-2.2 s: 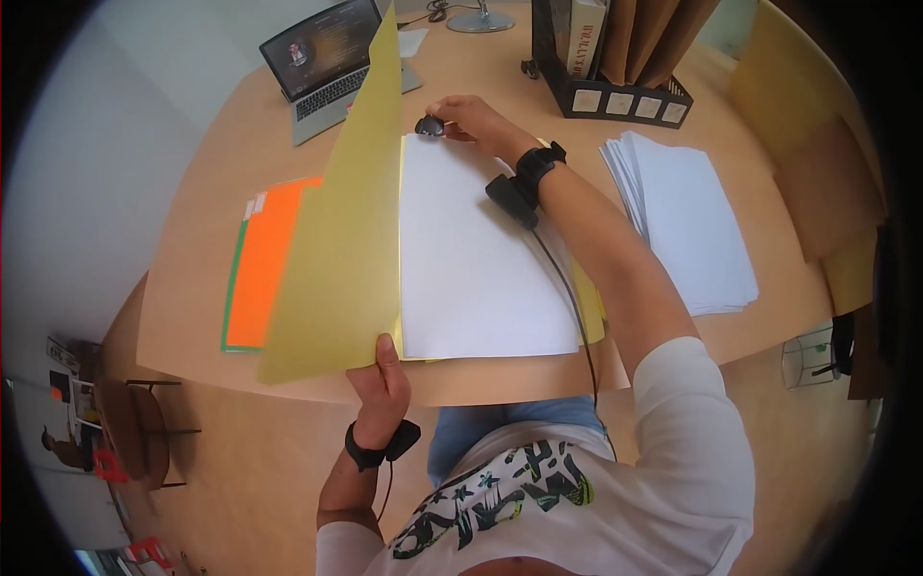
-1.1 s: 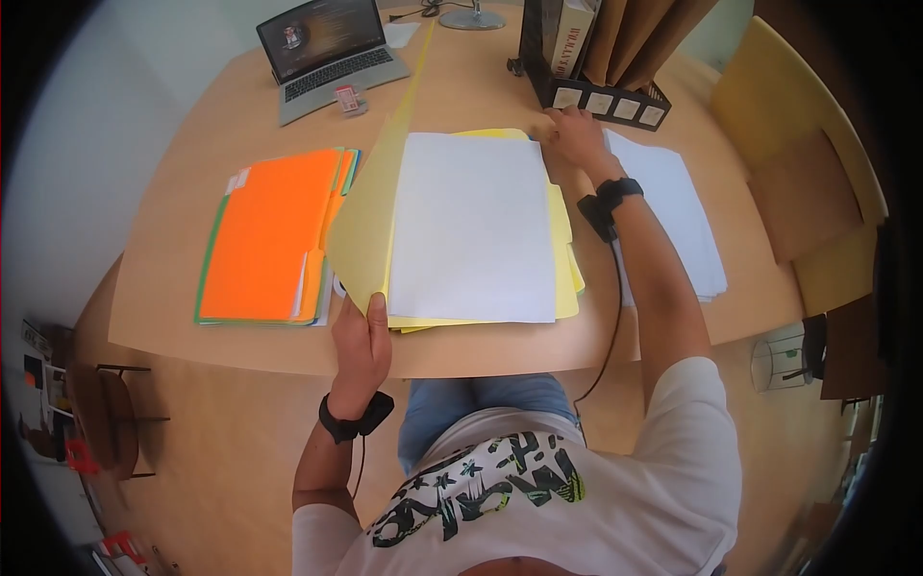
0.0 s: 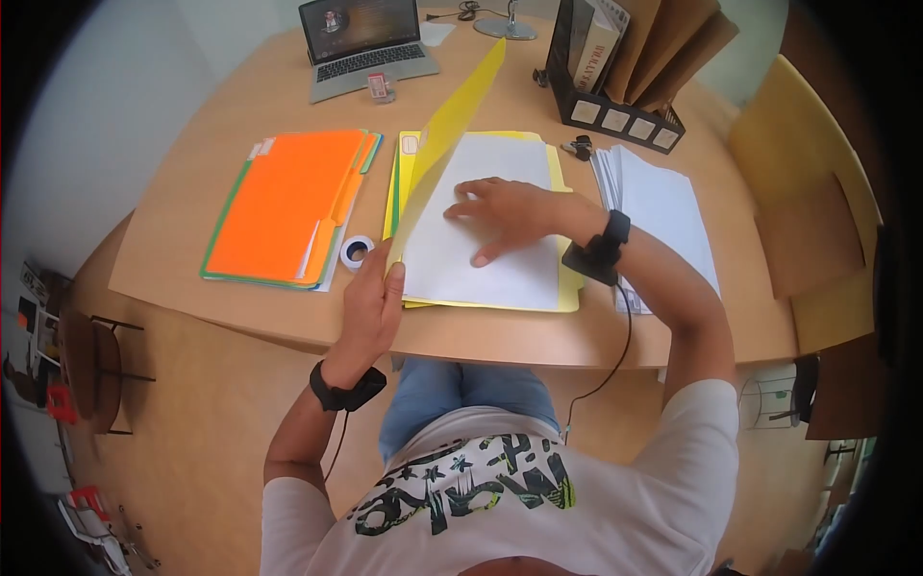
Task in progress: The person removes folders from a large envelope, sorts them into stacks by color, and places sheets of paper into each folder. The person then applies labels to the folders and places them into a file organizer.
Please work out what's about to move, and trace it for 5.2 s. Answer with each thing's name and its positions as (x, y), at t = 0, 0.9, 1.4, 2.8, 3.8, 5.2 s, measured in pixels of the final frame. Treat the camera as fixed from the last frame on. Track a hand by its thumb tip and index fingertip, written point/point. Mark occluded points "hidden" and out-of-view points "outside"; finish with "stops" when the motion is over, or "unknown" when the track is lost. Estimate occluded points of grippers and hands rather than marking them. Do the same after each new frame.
yellow folder with middle tab: (440, 194) (477, 211) (469, 215) (469, 215) (469, 215) (491, 217)
roll of white labels: (356, 252) (356, 252) (356, 252) (406, 166) (418, 176) hidden
left hand: (398, 267)/(399, 243) (449, 301)/(441, 256) (429, 290)/(425, 248) (409, 180)/(409, 153) (421, 187)/(421, 171) (422, 233)/(394, 200)
right hand: (483, 262)/(454, 211) (567, 213)/(565, 200) (491, 227)/(481, 206) (411, 171)/(413, 159) (426, 160)/(427, 151) (553, 210)/(573, 198)

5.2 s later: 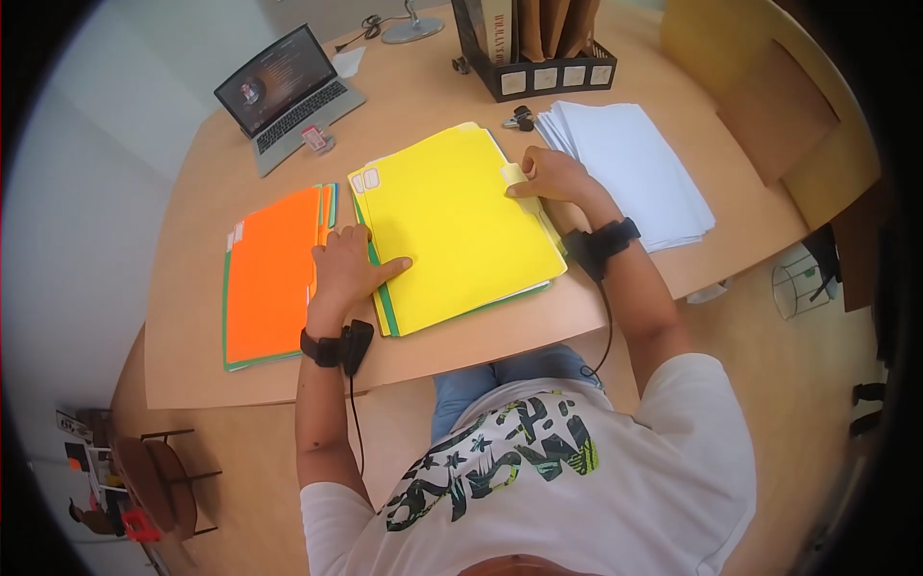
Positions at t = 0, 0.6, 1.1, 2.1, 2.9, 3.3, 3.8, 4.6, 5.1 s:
yellow folder with middle tab: (459, 223) (439, 210) (267, 249) (272, 289) stops
yellow folder with top tab: (367, 195) (367, 195) (367, 195) (367, 195) (446, 211) (443, 213) (447, 216) (381, 239) (387, 241)
white paper sheets: hidden hidden hidden hidden hidden hidden (630, 172) (485, 151) (463, 210)
left hand: (402, 263)/(366, 242) (373, 231)/(357, 214) (213, 272)/(211, 259) (402, 236)/(383, 202) (471, 285)/(462, 258) (450, 272)/(449, 266) (449, 292)/(449, 280) (345, 303)/(340, 279) (359, 312)/(348, 289)
right hand: (514, 193)/(529, 173) (511, 158)/(519, 162) (507, 187)/(511, 175) (509, 195)/(514, 181) (624, 253)/(617, 201) (610, 244)/(609, 208) (607, 244)/(608, 209) (450, 244)/(443, 229) (430, 307)/(431, 292)

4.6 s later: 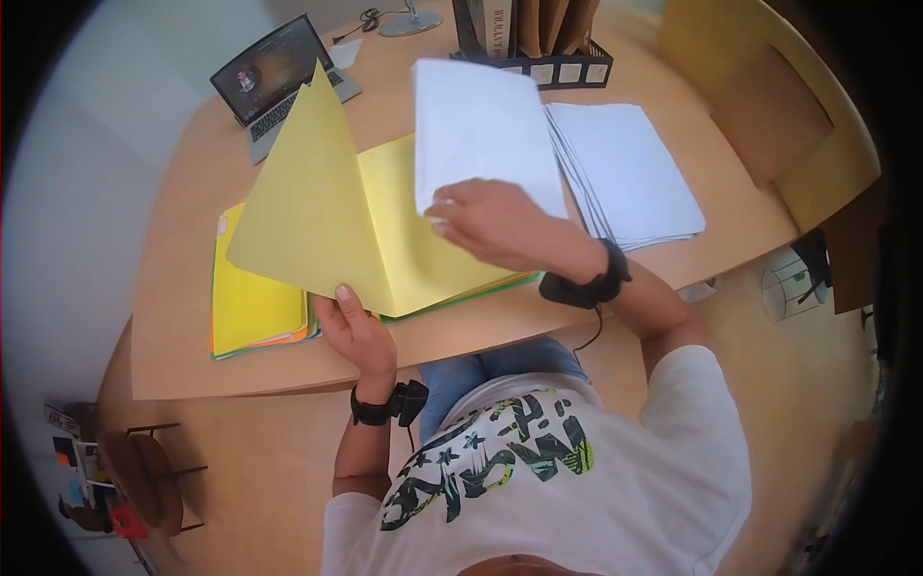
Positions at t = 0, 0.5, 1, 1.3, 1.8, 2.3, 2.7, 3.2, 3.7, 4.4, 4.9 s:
small black stapler: (514, 112) (514, 112) (514, 112) (514, 112) (514, 112) (514, 112) (514, 112) (514, 112) (514, 112) (499, 86) (389, 131)
yellow folder with top tab: (372, 228) (376, 231) (378, 232) (383, 229) (382, 224) (385, 224) (407, 189) (456, 209) (457, 212) (433, 195) (373, 229)
white paper sheets: (483, 137) (458, 197) (451, 197) (463, 218) (455, 214) (452, 217) (475, 231) hidden hidden (493, 237) (457, 221)
left hand: (336, 288)/(332, 264) (350, 297)/(339, 273) (359, 296)/(345, 271) (357, 298)/(342, 272) (362, 299)/(348, 273) (381, 296)/(371, 272) (412, 283)/(409, 256) (466, 305)/(457, 271) (446, 267)/(425, 222) (434, 271)/(430, 261) (349, 322)/(345, 305)
right hand: (445, 230)/(437, 215) (421, 295)/(423, 280) (425, 290)/(419, 248) (383, 187)/(371, 156) (389, 198)/(380, 163) (394, 207)/(386, 163) (414, 195)/(407, 176) (521, 140)/(517, 136) (506, 142)/(504, 134) (495, 85)/(499, 81) (378, 116)/(383, 121)

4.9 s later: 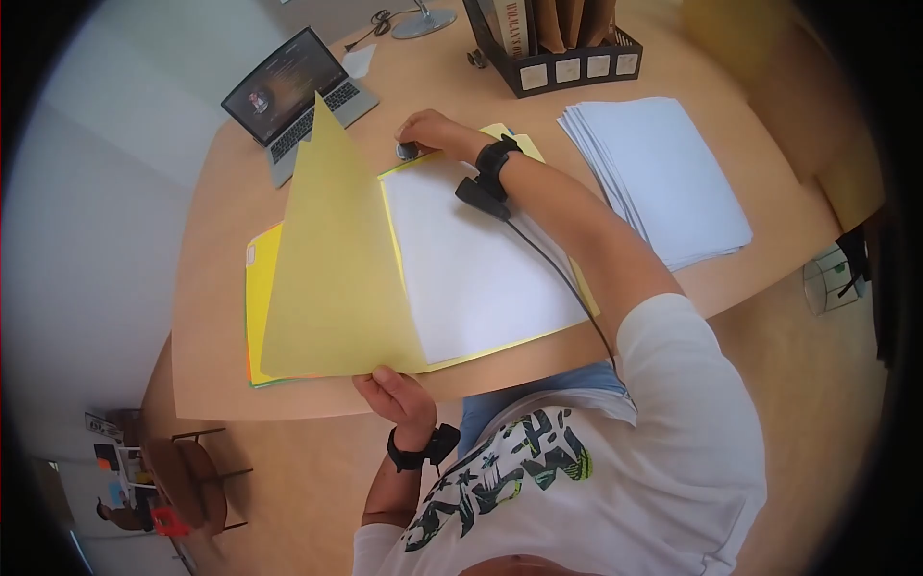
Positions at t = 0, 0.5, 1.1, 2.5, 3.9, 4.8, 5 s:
small black stapler: (408, 150) (397, 164) (434, 103) (486, 111) stops
roll of white labels: (365, 291) (365, 291) (365, 291) (365, 291) (365, 291) (352, 274) (365, 258)
yellow folder with top tab: (397, 266) (399, 272) (397, 278) (404, 297) (469, 241) (470, 250) (470, 250)
white paper sheets: (483, 259) (478, 261) (483, 264) (503, 270) hidden hidden hidden
left hand: (376, 369)/(372, 349) (394, 389)/(375, 364) (401, 381)/(403, 360) (371, 372)/(369, 350) (469, 342)/(457, 306) (369, 274)/(356, 251) (375, 270)/(366, 246)
right hand: (394, 135)/(400, 139) (384, 151)/(387, 157) (433, 103)/(433, 96) (489, 316)/(441, 257) (530, 133)/(514, 120) (355, 272)/(340, 261) (372, 213)/(365, 209)

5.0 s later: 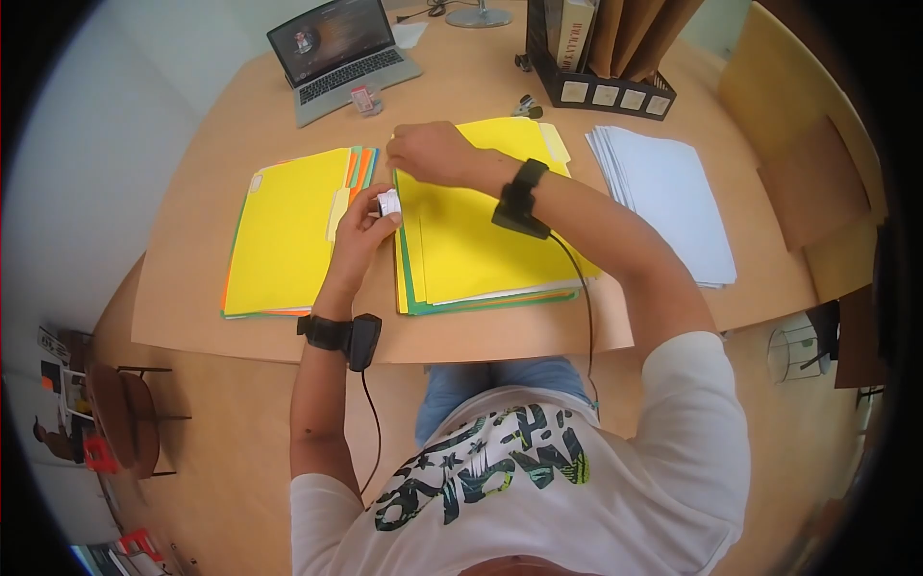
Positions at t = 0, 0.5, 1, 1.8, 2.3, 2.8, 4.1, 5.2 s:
roll of white labels: (388, 203) (380, 234) hidden hidden (376, 240) stops
yellow folder with top tab: (487, 219) (487, 219) (487, 219) (466, 178) (279, 228) (295, 231) (333, 211) (333, 211)
yellow folder with top tab: (408, 191) (408, 191) (408, 191) (408, 191) (408, 191) (408, 191) (408, 191) (500, 197)
left hand: (398, 215)/(392, 192) (396, 232)/(385, 220) (422, 246)/(399, 227) (379, 196)/(369, 181) (220, 263)/(220, 249) (237, 269)/(234, 260) (587, 361)/(595, 342) (483, 279)/(485, 249)
right hand: (405, 164)/(399, 159) (431, 159)/(428, 154) (530, 168)/(540, 152) (563, 186)/(562, 178) (555, 209)/(552, 192) (556, 211)/(552, 195) (554, 211)/(550, 197) (666, 285)/(669, 243)

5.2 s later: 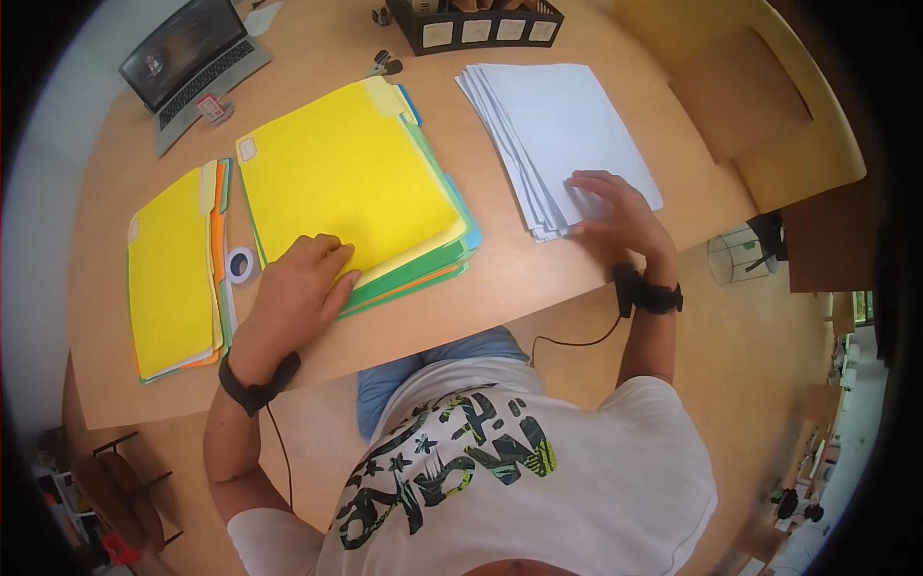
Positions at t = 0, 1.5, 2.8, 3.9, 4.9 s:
small black stapler: (385, 65) (385, 65) (385, 65) (376, 15) hidden
yellow folder with top tab: (346, 184) (267, 223) (255, 240) (260, 224) (269, 229)
white paper sheets: (562, 137) (562, 135) (315, 197) (334, 203) (334, 203)
left hand: (351, 283)/(346, 247) (254, 316)/(232, 296) (258, 314)/(257, 294) (270, 306)/(268, 293) (274, 310)/(270, 296)
right hand: (578, 232)/(574, 183) (593, 177)/(579, 196) (313, 315)/(297, 281) (370, 52)/(369, 47) (381, 51)/(381, 42)

